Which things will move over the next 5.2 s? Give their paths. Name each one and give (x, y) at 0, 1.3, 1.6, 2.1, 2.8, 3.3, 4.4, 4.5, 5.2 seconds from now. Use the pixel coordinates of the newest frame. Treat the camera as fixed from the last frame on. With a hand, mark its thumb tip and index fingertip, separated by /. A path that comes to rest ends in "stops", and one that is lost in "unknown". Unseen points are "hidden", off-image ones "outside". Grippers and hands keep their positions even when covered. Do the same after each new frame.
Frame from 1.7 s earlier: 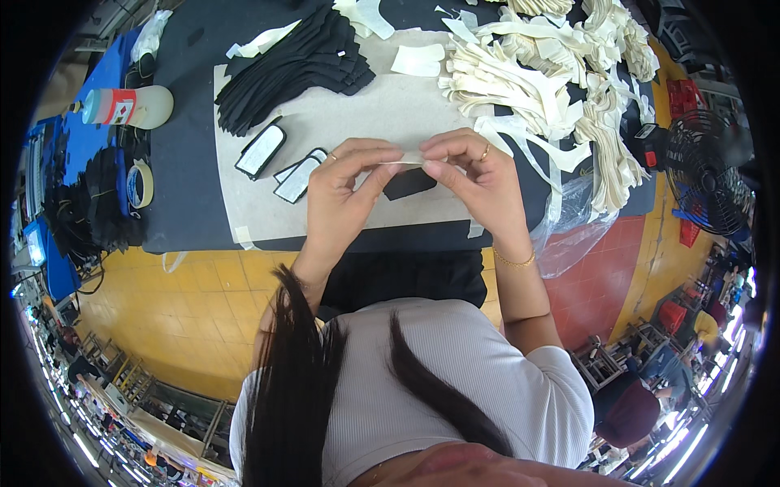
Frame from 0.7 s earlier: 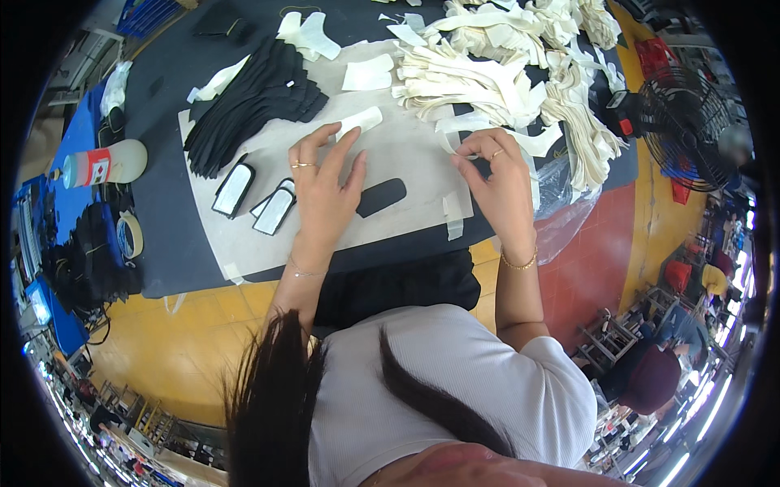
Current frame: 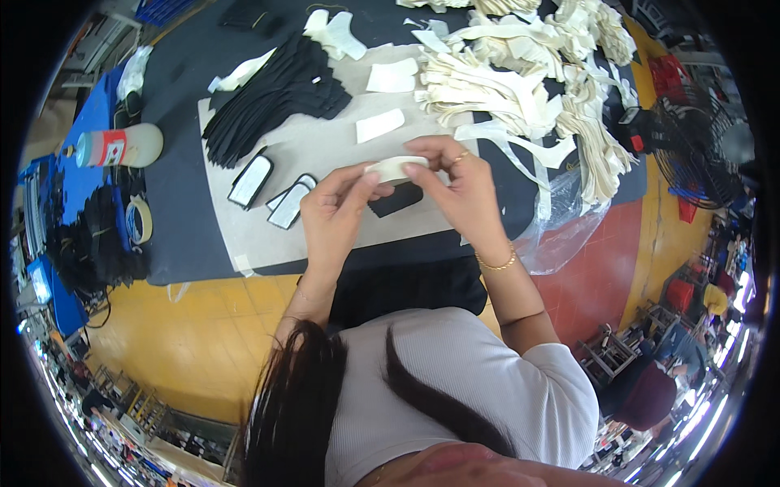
cream backing paper piece: (396, 168) (380, 135) stops
white adhesive label stack: hidden (534, 78) (424, 161) (392, 233) (398, 209) (400, 191) (397, 213) (397, 213) (397, 206)
left hand: (371, 177)/(365, 155) (374, 194)/(379, 174) (397, 201)/(389, 155) (383, 240)/(400, 203) (387, 222)/(394, 202) (394, 217)/(390, 190) (388, 209)/(395, 195) stops
right hand: (402, 176)/(405, 150) (542, 81)/(552, 94) (458, 168)/(464, 142) (410, 214)/(391, 187) (408, 219)/(409, 198) (402, 215)/(403, 199) (407, 206)/(403, 202) stops

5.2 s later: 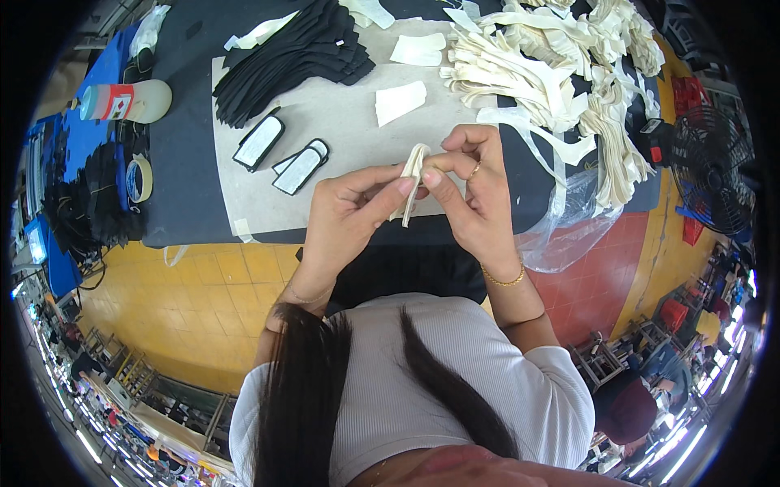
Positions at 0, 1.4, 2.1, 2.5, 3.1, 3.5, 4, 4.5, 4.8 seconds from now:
left hand: (406, 182)/(412, 168) (403, 172)/(412, 166) (402, 171)/(411, 164) (397, 167)/(409, 162) (408, 173)/(410, 161) stops

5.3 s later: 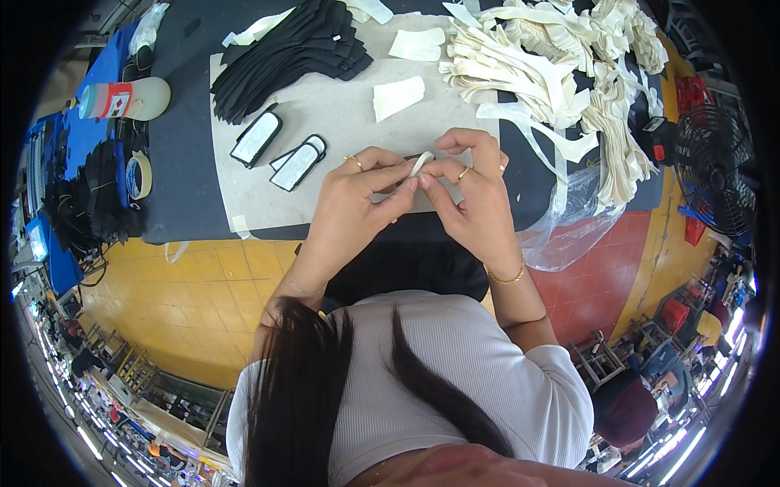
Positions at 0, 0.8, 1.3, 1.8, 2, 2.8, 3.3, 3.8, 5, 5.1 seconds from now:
white adhesive label stack: (418, 168) (412, 180) (405, 214) (379, 229) (391, 231) (400, 217) (340, 197) (337, 178) (360, 159) (359, 160)
black rounded fabric tab: hidden hidden (400, 170) (400, 170) (400, 170) (407, 169) (396, 166) (309, 170) stops
thin white adhesive label: hidden hidden hidden (415, 174) (410, 173) (410, 169) (397, 165) (309, 170) stops
left hand: (411, 186)/(414, 166) (408, 179)/(414, 172) (408, 205)/(413, 204) (369, 237)/(371, 226) (381, 236)/(380, 228) (386, 222)/(387, 214) (337, 199)/(345, 187) (324, 196)/(335, 156) (364, 188)/(352, 139) (363, 187)/(348, 139)
right hand: (423, 183)/(426, 174) (423, 189)/(426, 179) (417, 224)/(415, 207) (418, 170)/(427, 166) (413, 169)/(425, 165) (446, 154)/(461, 142) (398, 171)/(418, 158) (358, 190)/(351, 175) (369, 172)/(369, 163) (368, 176)/(368, 163)

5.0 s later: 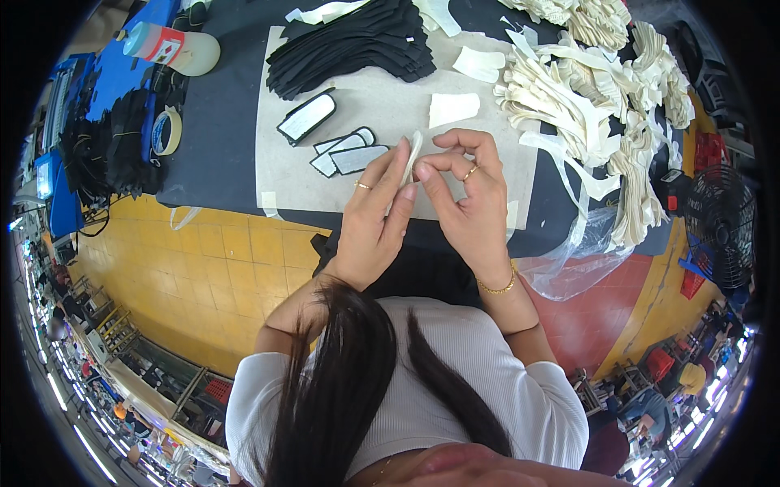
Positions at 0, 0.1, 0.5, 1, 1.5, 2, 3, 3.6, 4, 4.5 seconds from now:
left hand: (409, 188)/(408, 138) (408, 187)/(402, 138) (408, 187)/(402, 137) (411, 186)/(406, 133) (410, 196)/(403, 134) (416, 200)/(393, 127) (401, 185)/(393, 131) (401, 188)/(399, 141) (402, 197)/(402, 139) (400, 194)/(404, 133)

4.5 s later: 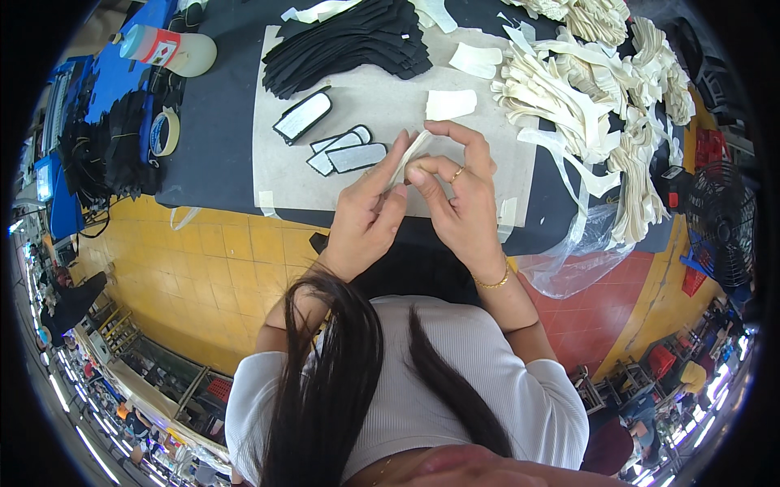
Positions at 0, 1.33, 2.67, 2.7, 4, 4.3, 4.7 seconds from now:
white adhesive label stack: (409, 157) (433, 182) (494, 143) stops
black rounded fabric tab: (357, 157) (357, 157) (351, 183) (351, 183) (355, 186) (354, 171) hidden
thin white adhesive label: (357, 157) (357, 157) (349, 185) (349, 185) hidden hidden hidden
thin stack of white-labelled black tabs: (338, 147) (338, 147) (336, 182) (336, 181) (350, 184) (352, 170) hidden
thick stack of white-labelled black tabs: (302, 116) (302, 116) (302, 116) (302, 116) (323, 131) (337, 143) (345, 152)
left hand: (396, 192)/(400, 131) (422, 190)/(435, 162) (303, 146)/(292, 123) (285, 132)/(277, 110) (318, 143)/(305, 121) (345, 165)/(331, 125) (350, 181)/(333, 136)
right hand: (410, 176)/(410, 172) (433, 178)/(444, 162) (371, 181)/(366, 165) (371, 181)/(366, 166) (377, 183)/(374, 170) (377, 172)/(373, 159) (386, 162)/(385, 100)

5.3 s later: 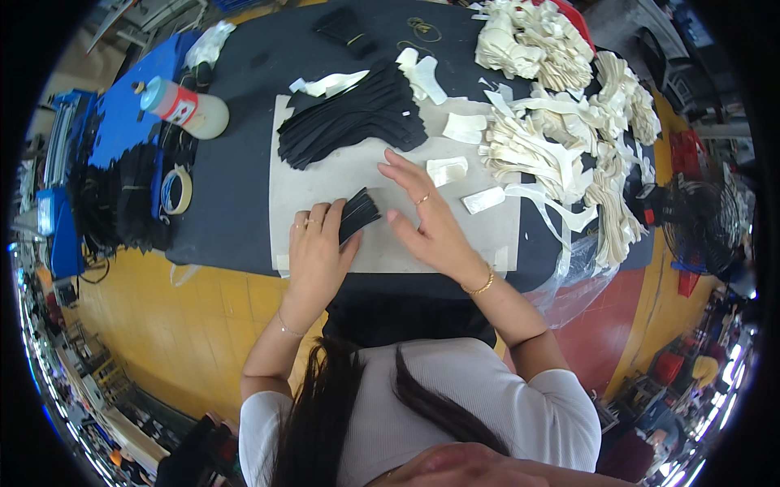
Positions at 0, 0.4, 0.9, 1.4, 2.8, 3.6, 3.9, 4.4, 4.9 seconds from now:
thick stack of white-labelled black tabs: (356, 213) (356, 213) (352, 207) (377, 224) (354, 208) (311, 51) (310, 53) (315, 46) (307, 44)
yellow rubber band: hidden (417, 28) (414, 20) (383, 218) (357, 207) (316, 51) (316, 53) (319, 46) (314, 44)
banded bundle of black fabric strips: (346, 32) (346, 32) (346, 32) (346, 32) (346, 32) outside (313, 29) (310, 38) (289, 41)
left hand: (353, 235)/(340, 200) (354, 234)/(338, 198) (347, 211)/(354, 200) (370, 222)/(378, 212) (361, 229)/(338, 191) (310, 48)/(304, 43) (312, 79)/(285, 48) (322, 68)/(294, 33) (377, 134)/(355, 72)
right hand: (392, 213)/(382, 164) (421, 42)/(421, 36) (416, 9)/(420, 12) (397, 239)/(381, 191) (371, 224)/(366, 168) outside (321, 24)/(335, 27) (320, 34)/(328, 22) (446, 138)/(448, 120)

